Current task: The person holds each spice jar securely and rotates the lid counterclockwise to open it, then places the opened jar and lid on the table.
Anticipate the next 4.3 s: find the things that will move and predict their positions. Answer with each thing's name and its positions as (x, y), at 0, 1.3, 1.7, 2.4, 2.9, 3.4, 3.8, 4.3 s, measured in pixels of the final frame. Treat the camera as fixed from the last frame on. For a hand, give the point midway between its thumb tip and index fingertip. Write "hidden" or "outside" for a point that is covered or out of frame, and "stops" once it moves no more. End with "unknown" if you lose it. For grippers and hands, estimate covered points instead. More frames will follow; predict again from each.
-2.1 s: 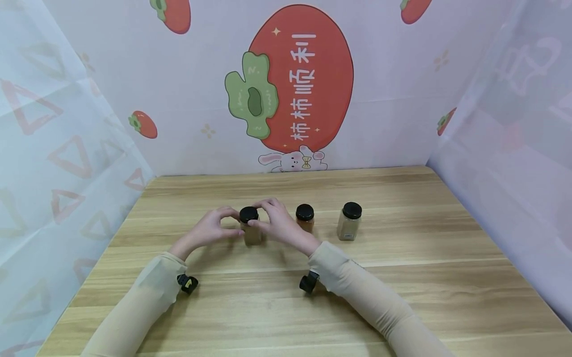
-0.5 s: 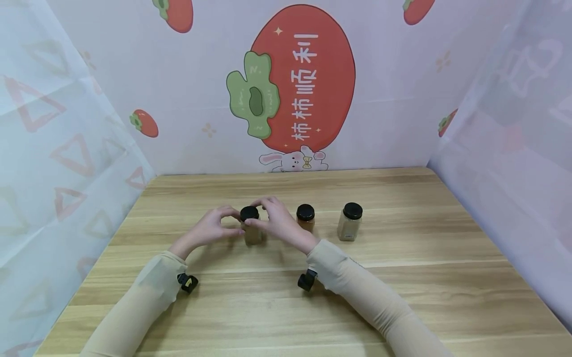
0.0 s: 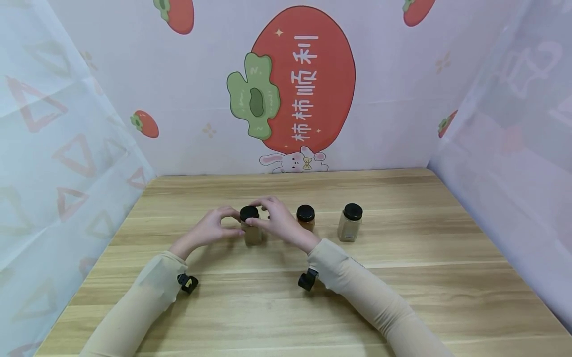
black spice jar lid: (249, 212) (254, 208) (255, 208) (257, 208) (259, 210) (259, 211) (261, 215) (262, 219)
right hand: (247, 214) (252, 209) (253, 208) (256, 210) (259, 211) (257, 213) (260, 217) (260, 220)

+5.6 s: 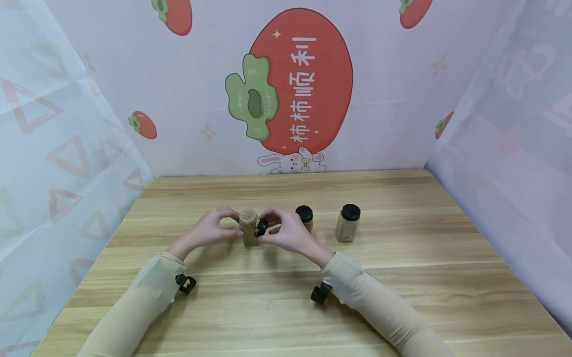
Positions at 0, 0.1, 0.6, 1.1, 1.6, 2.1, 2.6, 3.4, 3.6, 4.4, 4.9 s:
black spice jar lid: (261, 228) (261, 229) (261, 233) (260, 239) (259, 242) (256, 249) (253, 256) (250, 263) stops
right hand: (259, 229) (259, 230) (260, 234) (259, 239) (257, 245) (254, 252) (251, 259) (248, 267) stops

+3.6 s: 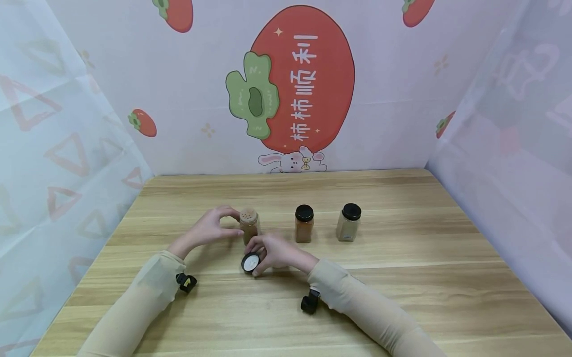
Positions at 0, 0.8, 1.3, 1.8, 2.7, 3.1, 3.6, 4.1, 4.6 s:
left hand: (243, 227) (242, 226) (243, 227) (243, 227) (232, 226) (238, 232) (249, 239) (267, 243) (284, 235)
right hand: (249, 266) (249, 268) (249, 267) (250, 266) (271, 257) (282, 255) (294, 254) (306, 249) (315, 238)

